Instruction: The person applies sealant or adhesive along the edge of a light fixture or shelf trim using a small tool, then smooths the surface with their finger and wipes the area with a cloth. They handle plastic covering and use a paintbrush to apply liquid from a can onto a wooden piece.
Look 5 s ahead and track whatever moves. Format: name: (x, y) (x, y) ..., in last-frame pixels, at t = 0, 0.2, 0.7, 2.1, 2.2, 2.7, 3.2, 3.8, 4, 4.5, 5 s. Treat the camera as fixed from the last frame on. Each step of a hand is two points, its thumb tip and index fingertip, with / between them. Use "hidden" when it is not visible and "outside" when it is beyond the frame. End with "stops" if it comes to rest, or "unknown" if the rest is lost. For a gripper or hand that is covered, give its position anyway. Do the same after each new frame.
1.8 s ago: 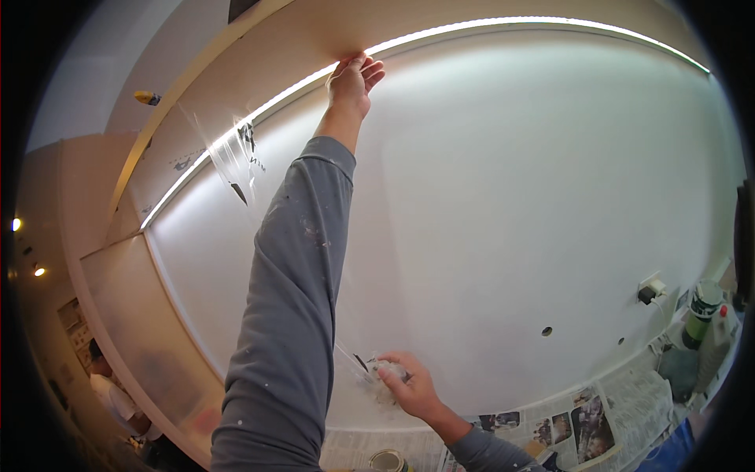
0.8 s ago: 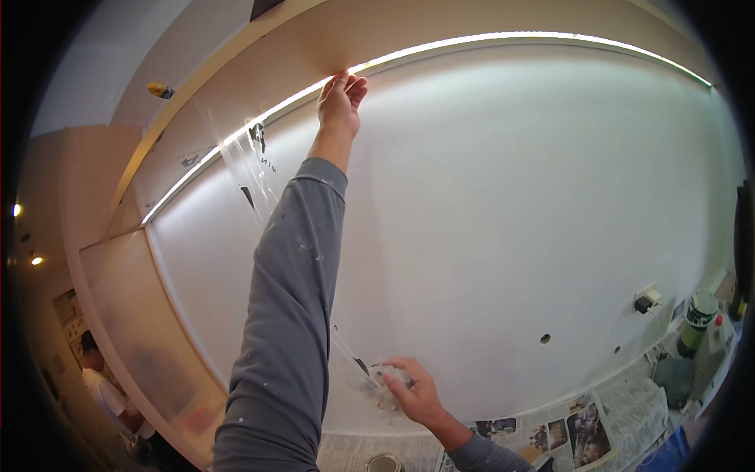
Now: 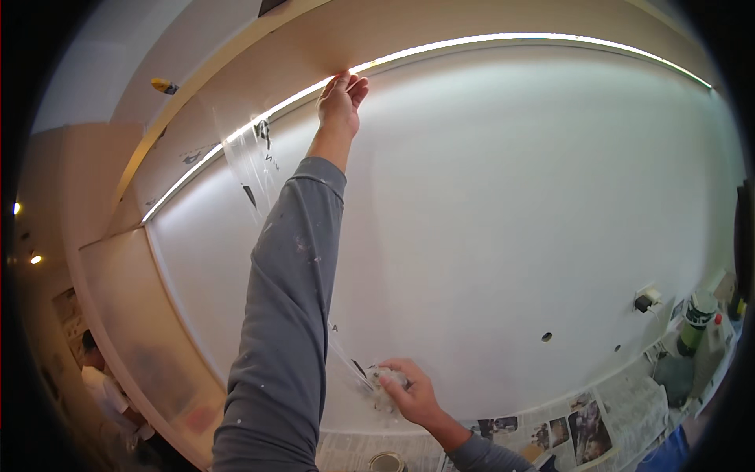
crumpled clear printed plastic film: (385, 387) (393, 384) (431, 336) (324, 320) (323, 321) (318, 329) (312, 336) (299, 338) (307, 339) (292, 346) (270, 355)
left hand: (345, 73)/(348, 73) (336, 83)/(344, 85) (437, 240)/(451, 221) (316, 337)/(304, 304) (316, 339)/(304, 306) (313, 347)/(300, 311) (304, 356)/(289, 317) (299, 357)/(281, 317) (303, 361)/(286, 318) (294, 368)/(272, 324) (274, 387)/(246, 338)
right hand: (384, 380)/(384, 366) (391, 377)/(393, 363) (439, 324)/(441, 315) (461, 62)/(456, 71) (458, 54)/(453, 68) (436, 44)/(429, 47) (361, 68)/(362, 71) (350, 67)/(351, 64) (330, 69)/(335, 64) (322, 89)/(324, 92) (298, 98)/(301, 102)

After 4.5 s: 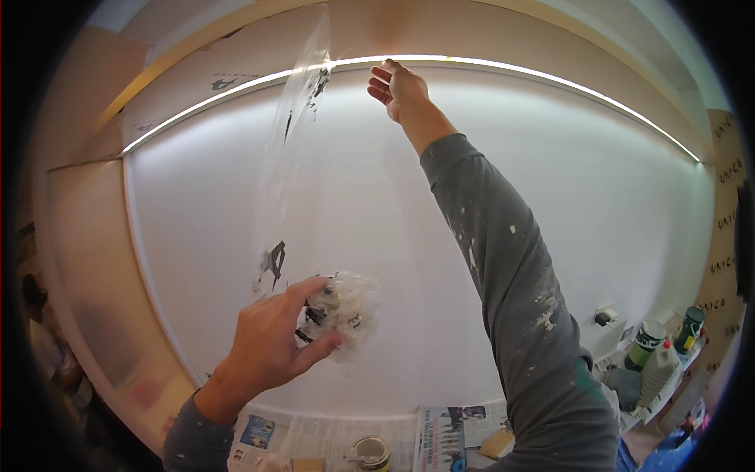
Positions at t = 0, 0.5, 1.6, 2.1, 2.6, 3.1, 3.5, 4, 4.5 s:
crumpled clear printed plastic film: (342, 312) (319, 321) (315, 328) (311, 326) (305, 329) (307, 330) (310, 328) (316, 326) (317, 328)
left hand: (339, 338)/(322, 285) (313, 361)/(293, 299) (311, 362)/(295, 307) (306, 360)/(288, 308) (300, 363)/(280, 311) (302, 363)/(282, 310) (304, 362)/(285, 310) (309, 359)/(292, 307) (309, 361)/(292, 308)
right hand: (390, 61)/(385, 64) (360, 59)/(356, 65) (353, 57)/(352, 58) (362, 54)/(361, 61) (388, 66)/(383, 68) (363, 55)/(356, 57) (359, 57)/(356, 59) (361, 67)/(354, 73) (352, 57)/(349, 58)

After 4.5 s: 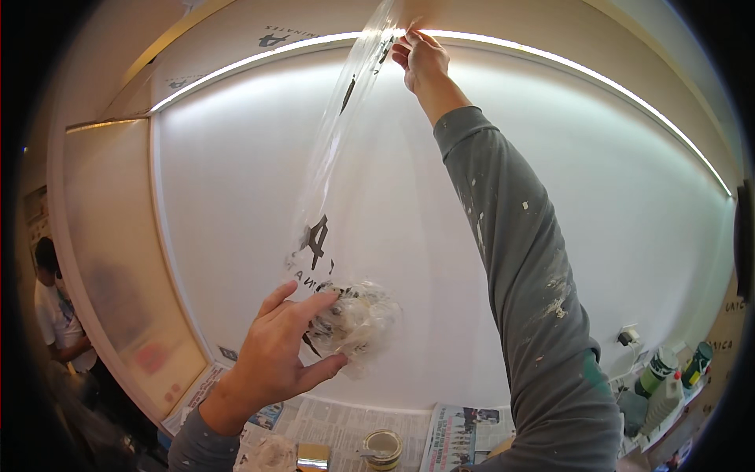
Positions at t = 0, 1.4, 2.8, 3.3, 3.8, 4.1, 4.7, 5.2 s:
crumpled clear printed plastic film: (357, 321) (366, 323) (183, 377) (241, 346) (242, 386) (257, 360) (365, 379) (423, 374)
left hand: (342, 357)/(333, 298) (355, 359)/(352, 304) (172, 409)/(142, 364) unknown
right hand: (412, 30)/(406, 31) (407, 27)/(392, 35) (222, 318)/(225, 326) (231, 333)/(239, 334) (252, 363)/(249, 369) (266, 354)/(268, 345) (388, 364)/(378, 345) (445, 355)/(436, 349)

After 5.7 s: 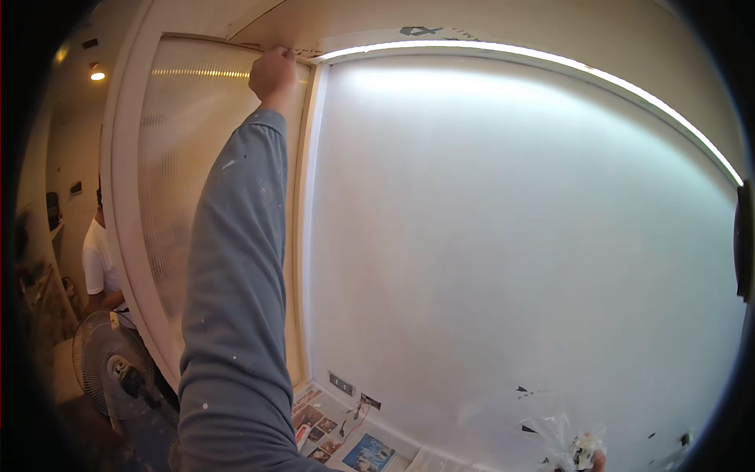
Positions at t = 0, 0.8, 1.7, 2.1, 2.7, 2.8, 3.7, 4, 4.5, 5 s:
crumpled clear printed plastic film: (573, 446) (554, 458) (548, 458) outside (554, 465) (548, 464) outside outside hidden hidden
narrow strip of clear printed film: (418, 31) (418, 31) (344, 47) (373, 34) (357, 49) (353, 47) (412, 45) (443, 32) (436, 46) (430, 47)
left hand: (294, 51)/(287, 54) (355, 117)/(339, 106) (326, 71)/(327, 68) (363, 63)/(336, 41) (363, 65)/(356, 64) (357, 71)/(349, 61) (407, 65)/(400, 63) (410, 43)/(405, 54) (439, 49)/(452, 53) (429, 43)/(450, 58)
right hand: (602, 441)/(586, 432) (588, 451)/(573, 441) (579, 446)/(563, 436) (586, 465)/(572, 453) (581, 460)/(565, 450) (574, 458)/(558, 449) (580, 468)/(566, 459) outside/(565, 468) unknown

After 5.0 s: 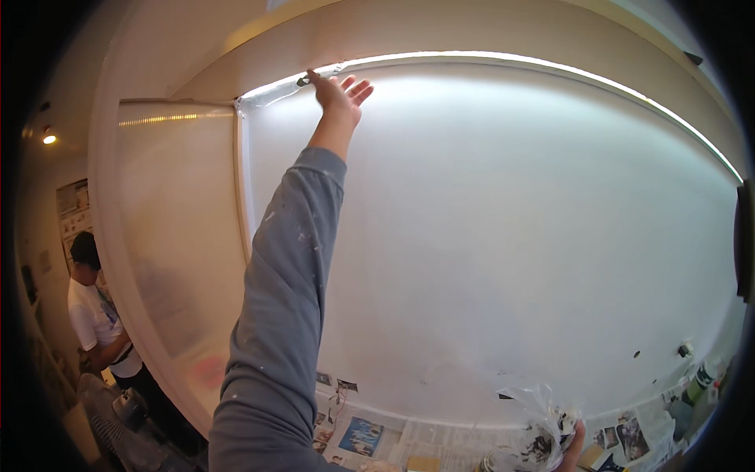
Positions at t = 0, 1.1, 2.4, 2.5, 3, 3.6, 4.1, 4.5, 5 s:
crumpled clear printed plastic film: hidden (542, 427) (550, 433) (552, 434) (556, 434) (552, 434) (550, 434) (549, 430) (556, 433)
narrow strip of clear printed film: (303, 81) (300, 80) (296, 76) (298, 74) (298, 68) stops
left hand: (312, 73)/(335, 78) (324, 60)/(329, 65) (321, 63)/(333, 67) (323, 63)/(334, 65) (328, 52)/(337, 63) (327, 68)/(337, 70) (332, 61)/(338, 72) (329, 69)/(334, 76) (336, 70)/(347, 81)

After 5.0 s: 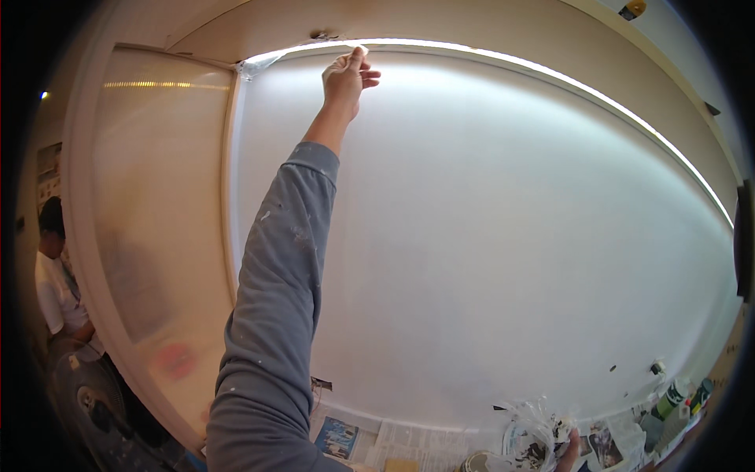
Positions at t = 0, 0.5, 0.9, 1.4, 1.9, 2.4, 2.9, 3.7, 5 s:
crumpled clear printed plastic film: (538, 439) (537, 441) (531, 446) (502, 446) (449, 460) outside outside (128, 308) (106, 231)
narrow strip of clear printed film: (319, 35) (316, 35) (296, 57) (274, 79) hidden hidden hidden (284, 84) (267, 61)
left hand: (358, 47)/(366, 61) (351, 36)/(357, 42) (292, 68)/(301, 78) (253, 146)/(260, 160) (345, 451)/(357, 456) outside outside (147, 328)/(113, 294) (115, 250)/(95, 207)
right hand: (571, 431)/(563, 427) (570, 428)/(563, 429) (566, 435)/(554, 430) (533, 420)/(509, 415) (461, 444)/(442, 436) outside outside (270, 340)/(258, 327) (236, 63)/(252, 74)

